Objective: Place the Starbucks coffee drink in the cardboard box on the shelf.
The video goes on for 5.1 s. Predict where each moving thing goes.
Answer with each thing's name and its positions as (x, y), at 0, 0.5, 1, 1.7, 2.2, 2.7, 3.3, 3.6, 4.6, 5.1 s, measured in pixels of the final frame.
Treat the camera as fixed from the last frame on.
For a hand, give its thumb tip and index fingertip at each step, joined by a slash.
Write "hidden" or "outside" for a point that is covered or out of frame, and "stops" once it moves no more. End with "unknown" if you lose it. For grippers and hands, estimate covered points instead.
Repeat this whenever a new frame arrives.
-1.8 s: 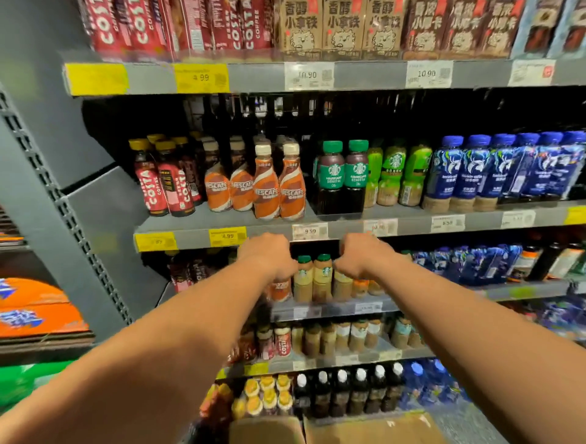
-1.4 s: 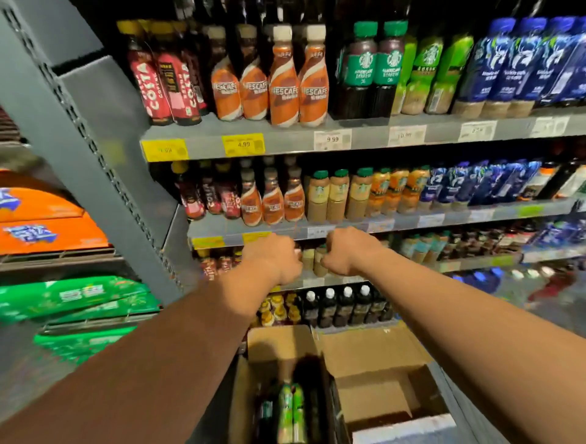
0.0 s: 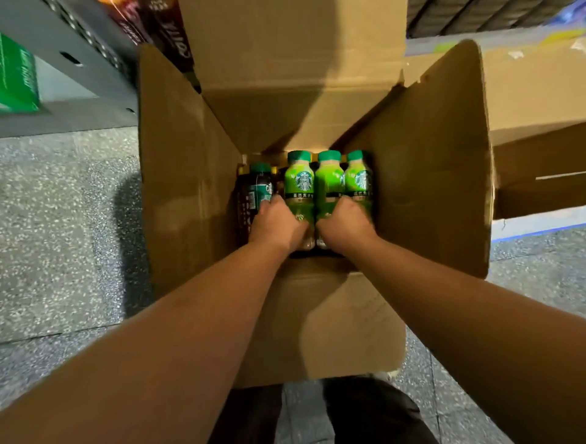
light green Starbucks bottle: (299, 197) (277, 200) (279, 178) hidden hidden hidden hidden hidden hidden hidden
light green Starbucks bottle: (329, 194) (309, 205) (317, 193) hidden hidden hidden hidden hidden hidden hidden
left hand: (306, 218)/(282, 204) (292, 219)/(280, 215) (292, 207)/(285, 192) unknown
right hand: (322, 221)/(333, 209) (304, 220)/(329, 208) (307, 220)/(306, 210) unknown

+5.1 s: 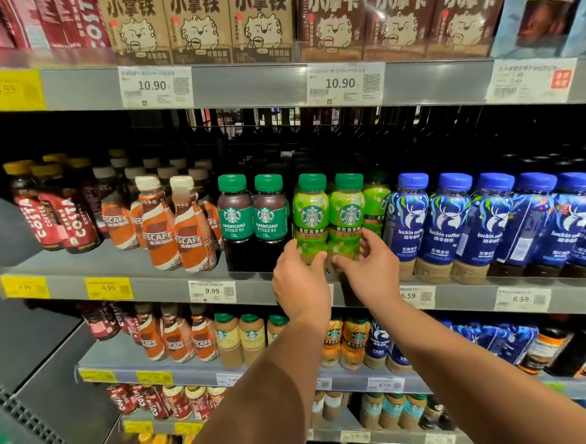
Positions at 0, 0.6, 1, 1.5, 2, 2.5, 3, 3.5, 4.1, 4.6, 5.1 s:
light green Starbucks bottle: outside outside outside outside outside outside outside outside outside outside (137, 439)
left hand: (321, 248)/(304, 241) (310, 252)/(294, 244) (278, 277)/(273, 261) (172, 378)/(181, 359) outside outside outside outside outside outside outside/(145, 410)
right hand: (331, 255)/(356, 226) (325, 256)/(352, 231) (322, 280)/(337, 276) (212, 388)/(232, 372) outside outside outside outside outside outside outside

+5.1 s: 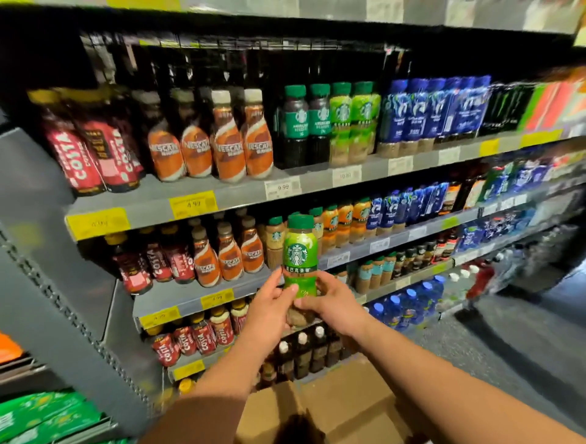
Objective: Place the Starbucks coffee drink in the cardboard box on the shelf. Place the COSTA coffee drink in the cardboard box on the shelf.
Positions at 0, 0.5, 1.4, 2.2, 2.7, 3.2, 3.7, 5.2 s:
light green Starbucks bottle: (300, 267) (346, 195) (392, 124) (385, 109) (383, 112) (380, 119) stops
left hand: (294, 282)/(285, 261) (344, 210)/(339, 209) (395, 133)/(376, 134) (377, 116)/(390, 131) (381, 118)/(389, 136) (376, 130)/(381, 147) (325, 184)/(317, 190) (253, 438)/(254, 439)
right hand: (295, 304)/(295, 281) (343, 234)/(340, 211) (388, 152)/(389, 134) (381, 136)/(383, 120) (377, 136)/(380, 129) (384, 144)/(384, 138) (351, 184)/(349, 183) (276, 432)/(282, 426)

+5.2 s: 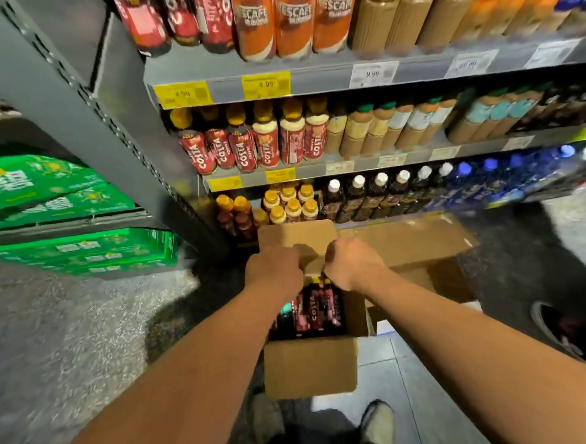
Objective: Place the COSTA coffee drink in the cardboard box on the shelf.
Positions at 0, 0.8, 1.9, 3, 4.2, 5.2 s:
dark Starbucks Americano bottle: (286, 316) (285, 307) (294, 257) hidden hidden hidden
left hand: (298, 260)/(297, 261) (286, 319)/(278, 310) (304, 271)/(293, 253) outside unknown
right hand: (324, 261)/(330, 257) (298, 326)/(298, 324) (302, 288)/(298, 273) outside outside outside

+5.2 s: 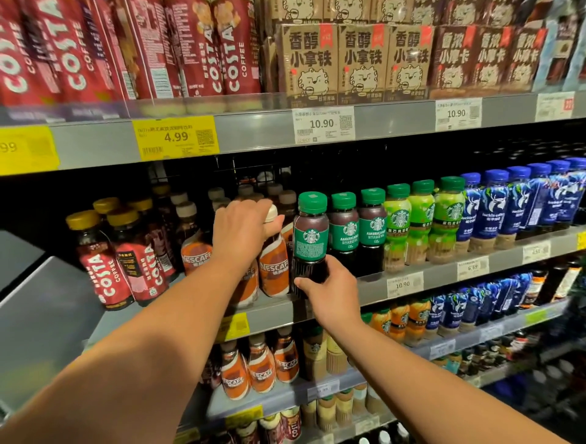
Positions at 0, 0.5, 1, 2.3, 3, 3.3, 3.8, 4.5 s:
orange Nescafe bottle: (243, 273) (243, 273) (245, 273) (241, 256) (242, 256) (240, 258) (240, 258) hidden
left hand: (281, 212)/(262, 212) (284, 210)/(268, 207) (282, 215)/(265, 198) (253, 267)/(229, 238) (254, 279)/(227, 246) (238, 291)/(227, 273) (242, 438)/(225, 429) outside
right hand: (293, 275)/(312, 257) (301, 262)/(325, 246) (300, 272)/(326, 250) (303, 272)/(327, 254) (305, 272)/(330, 256) (301, 296)/(313, 293) (291, 428)/(300, 405) outside

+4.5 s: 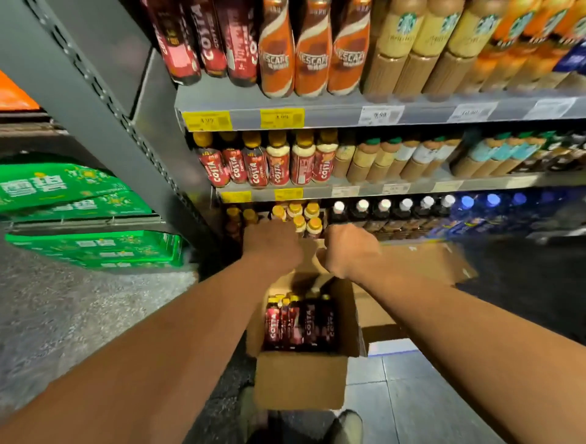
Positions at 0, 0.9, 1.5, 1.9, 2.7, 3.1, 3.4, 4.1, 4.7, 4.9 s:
red COSTA bottle with yellow cap: (295, 322) (295, 322) (296, 323) (292, 321) (295, 278) (290, 236) (290, 252) (270, 278) (293, 310) (292, 313)
red COSTA bottle with yellow cap: (310, 320) (310, 320) (312, 319) (308, 322) (322, 273) (313, 228) (294, 232) hidden hidden hidden
left hand: (299, 239)/(291, 237) (295, 320)/(287, 306) (303, 328)/(293, 322) (295, 327)/(292, 321) (306, 290)/(302, 276) (306, 249)/(300, 235) (301, 263)/(297, 250) (279, 289)/(276, 275) (300, 319)/(292, 306) (297, 323)/(291, 311)
right hand: (322, 250)/(330, 244) (305, 324)/(314, 315) (307, 326)/(318, 320) (304, 329)/(314, 319) (316, 290)/(318, 269) (315, 245)/(314, 225) (315, 253)/(304, 245) (309, 297)/(307, 292) (320, 327)/(329, 327) (316, 329)/(331, 328)

